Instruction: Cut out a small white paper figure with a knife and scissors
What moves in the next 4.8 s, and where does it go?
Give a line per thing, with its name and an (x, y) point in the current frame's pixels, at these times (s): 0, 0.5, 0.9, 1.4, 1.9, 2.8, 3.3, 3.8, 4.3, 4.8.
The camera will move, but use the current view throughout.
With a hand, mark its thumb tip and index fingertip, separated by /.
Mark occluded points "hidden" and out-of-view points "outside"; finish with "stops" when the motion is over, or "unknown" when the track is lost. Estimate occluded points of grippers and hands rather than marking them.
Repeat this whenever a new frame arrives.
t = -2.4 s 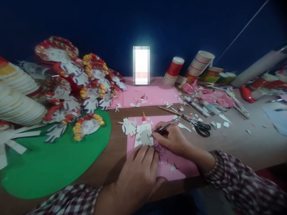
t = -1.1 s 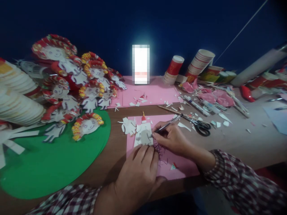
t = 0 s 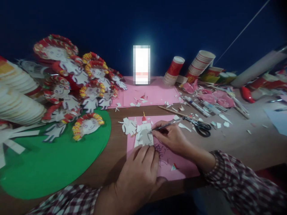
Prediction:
slim silver and black pen-style tool: (166, 125) (166, 125) (166, 125) (166, 125) (170, 117) (197, 92) (198, 107) hidden hidden hidden
left hand: (165, 177)/(158, 152) (165, 178)/(158, 153) (165, 178)/(158, 153) (165, 177)/(158, 153) (166, 177)/(159, 153) outside unknown
right hand: (153, 131)/(152, 131) (153, 131)/(152, 131) (153, 131)/(152, 132) (154, 132)/(153, 132) (159, 124)/(161, 128) (190, 106)/(190, 107) (203, 114)/(200, 113) (199, 116)/(200, 108) (202, 130)/(194, 127) (203, 132)/(198, 129)

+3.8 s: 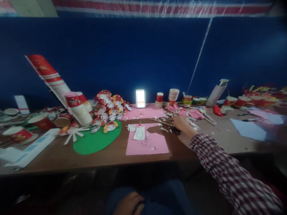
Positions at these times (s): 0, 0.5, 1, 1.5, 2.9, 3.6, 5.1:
black-handled scissors: (173, 128) (173, 128) (173, 128) (173, 128) hidden (156, 126) (154, 116)
white paper piece with drawn figure: (139, 133) (139, 133) (139, 133) (141, 133) (139, 132) (144, 135) (146, 125)
right hand: (172, 122)/(173, 118) (172, 129)/(169, 129) (174, 131)/(173, 131) (177, 131)/(175, 131) unknown

